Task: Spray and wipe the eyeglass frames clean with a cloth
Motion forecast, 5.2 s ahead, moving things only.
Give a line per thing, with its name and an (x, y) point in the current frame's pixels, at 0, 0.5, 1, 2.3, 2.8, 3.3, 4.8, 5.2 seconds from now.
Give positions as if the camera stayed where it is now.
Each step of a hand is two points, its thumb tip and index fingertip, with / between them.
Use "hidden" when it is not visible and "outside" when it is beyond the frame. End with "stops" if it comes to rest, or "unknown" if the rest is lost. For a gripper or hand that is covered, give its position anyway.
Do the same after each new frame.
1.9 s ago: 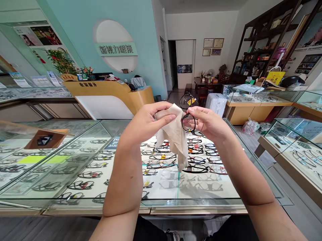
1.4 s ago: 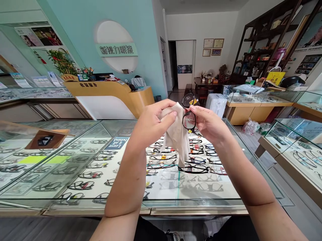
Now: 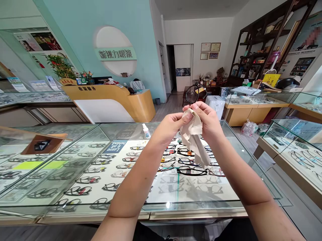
beige cleaning cloth: (194, 135) (188, 133) (191, 126) (189, 126) (189, 126) (187, 129) stops
left hand: (196, 114)/(193, 122) (194, 116)/(191, 120) (201, 115)/(196, 120) (195, 112)/(193, 108) (200, 113)/(194, 110) (190, 106)/(191, 116) (192, 108)/(191, 110) (185, 103)/(188, 114)
right hand: (191, 104)/(193, 110) (190, 104)/(190, 109) (194, 102)/(194, 107) (194, 103)/(194, 108) (193, 104)/(194, 108) (192, 105)/(195, 111) (190, 104)/(190, 109) (198, 100)/(194, 103)

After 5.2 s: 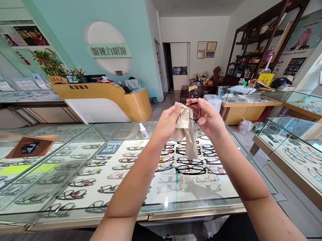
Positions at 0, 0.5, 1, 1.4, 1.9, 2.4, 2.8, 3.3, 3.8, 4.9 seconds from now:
beige cleaning cloth: (185, 127) (173, 120) (177, 121) (182, 125) (181, 124) (184, 126) (184, 127) (184, 128) (185, 129) (178, 118)
black round-rimmed eyeglasses: (194, 101) (187, 111) (185, 116) (187, 117) (189, 117) (189, 119) (192, 117) (187, 120) (191, 117) (190, 109)
left hand: (184, 102)/(187, 113) (167, 94)/(175, 105) (176, 100)/(177, 112) (190, 115)/(183, 112) (181, 104)/(181, 115) (188, 106)/(185, 110) (184, 107)/(184, 113) (185, 104)/(183, 110) (193, 114)/(186, 111) (173, 99)/(173, 104)
right hand: (197, 98)/(193, 102) (189, 109)/(186, 113) (184, 116)/(183, 120) (186, 116)/(186, 122) (187, 115)/(187, 122) (187, 117)/(187, 124) (190, 114)/(189, 122) (185, 117)/(185, 124) (190, 114)/(189, 121) (191, 106)/(188, 114)

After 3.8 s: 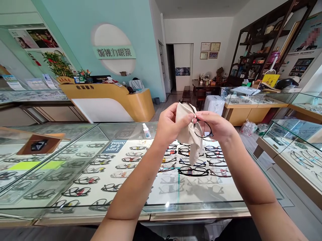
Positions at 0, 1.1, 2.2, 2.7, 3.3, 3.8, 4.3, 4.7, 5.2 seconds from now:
beige cleaning cloth: (189, 131) (181, 119) (194, 123) (168, 124) (173, 117) (154, 113) (155, 111) stops
black round-rimmed eyeglasses: (195, 118) (194, 111) (198, 107) (200, 108) (203, 116) (185, 97) stops
left hand: (197, 115)/(190, 112) (177, 100)/(177, 105) (194, 109)/(188, 108) (174, 109)/(166, 103) (200, 126)/(186, 100) (181, 106)/(160, 88) (181, 107)/(163, 88) (178, 104)/(162, 88) (180, 103)/(166, 94)
right hand: (195, 116)/(193, 123) (195, 108)/(192, 115) (200, 103)/(196, 109) (202, 103)/(199, 112) (204, 110)/(204, 124) (202, 110)/(212, 90) (202, 107)/(210, 91) (203, 105)/(209, 91) (202, 105)/(206, 93)

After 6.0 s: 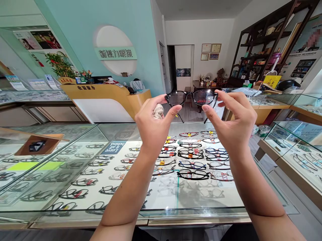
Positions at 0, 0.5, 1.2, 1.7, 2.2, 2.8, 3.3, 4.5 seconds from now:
left hand: (182, 105)/(168, 97) (181, 104)/(165, 96) (181, 105)/(163, 95) (182, 106)/(162, 94) (183, 107)/(162, 95) (182, 106)/(163, 94) (181, 106)/(164, 89) (180, 108)/(159, 91)
right hand: (205, 106)/(211, 91) (203, 107)/(207, 97) (202, 108)/(206, 96) (201, 108)/(204, 97) (201, 108)/(203, 98) (201, 108)/(204, 96) (201, 109)/(211, 89) (217, 97)/(213, 93)

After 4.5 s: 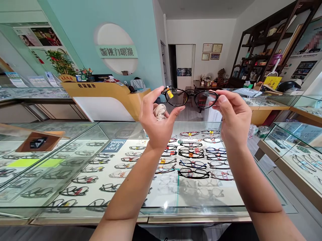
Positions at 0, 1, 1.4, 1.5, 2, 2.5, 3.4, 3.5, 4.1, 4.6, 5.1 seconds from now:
beige cleaning cloth: (160, 112) (164, 113) (166, 117) (166, 117) (167, 118) (168, 118) (168, 117) (175, 129) (180, 145) (173, 141) (168, 141)
black round-rimmed eyeglasses: (191, 98) (194, 98) (194, 99) (193, 99) (193, 99) (193, 102) (192, 99) (193, 99) (202, 106) (217, 104) (218, 142)
left hand: (183, 107)/(163, 90) (188, 108)/(166, 91) (188, 110)/(167, 93) (186, 110)/(167, 95) (186, 108)/(167, 97) (194, 110)/(166, 101) (187, 102)/(165, 99) (184, 99)/(172, 102) (191, 104)/(194, 116) (194, 108)/(186, 114) (189, 105)/(179, 116)
right hand: (220, 97)/(217, 93) (222, 96)/(215, 93) (220, 96)/(215, 95) (220, 96)/(215, 96) (216, 96)/(212, 99) (211, 99)/(208, 100) (218, 96)/(213, 99) (219, 98)/(211, 98) (199, 117)/(197, 116) (214, 117)/(218, 114) (215, 139)/(216, 139)

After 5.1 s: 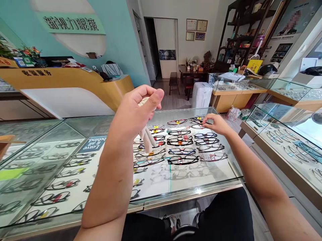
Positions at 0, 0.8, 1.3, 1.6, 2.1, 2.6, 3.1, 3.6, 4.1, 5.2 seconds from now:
beige cleaning cloth: (146, 133) (149, 131) (149, 132) (149, 132) (149, 132) (148, 133) (145, 135) (151, 138) (155, 129) (131, 96)
thin metal-rimmed eyeglasses: (199, 126) (199, 126) (199, 126) (199, 126) (200, 125) (200, 121) (172, 87) (156, 86) (169, 86) (175, 98)
left hand: (167, 86)/(158, 102) (168, 89)/(161, 104) (166, 89)/(161, 104) (167, 92)/(162, 105) (166, 92)/(161, 104) (166, 93)/(161, 105) (166, 96)/(161, 104) (171, 93)/(166, 103) (177, 95)/(174, 104) (151, 86)/(145, 96)
right hand: (202, 125)/(203, 125) (206, 130)/(203, 130) (206, 130)/(204, 131) (206, 125)/(203, 128) (204, 126)/(200, 128) (207, 121)/(200, 122) (189, 96)/(175, 92) (177, 100)/(158, 89) (175, 93)/(174, 98) (180, 99)/(185, 108)

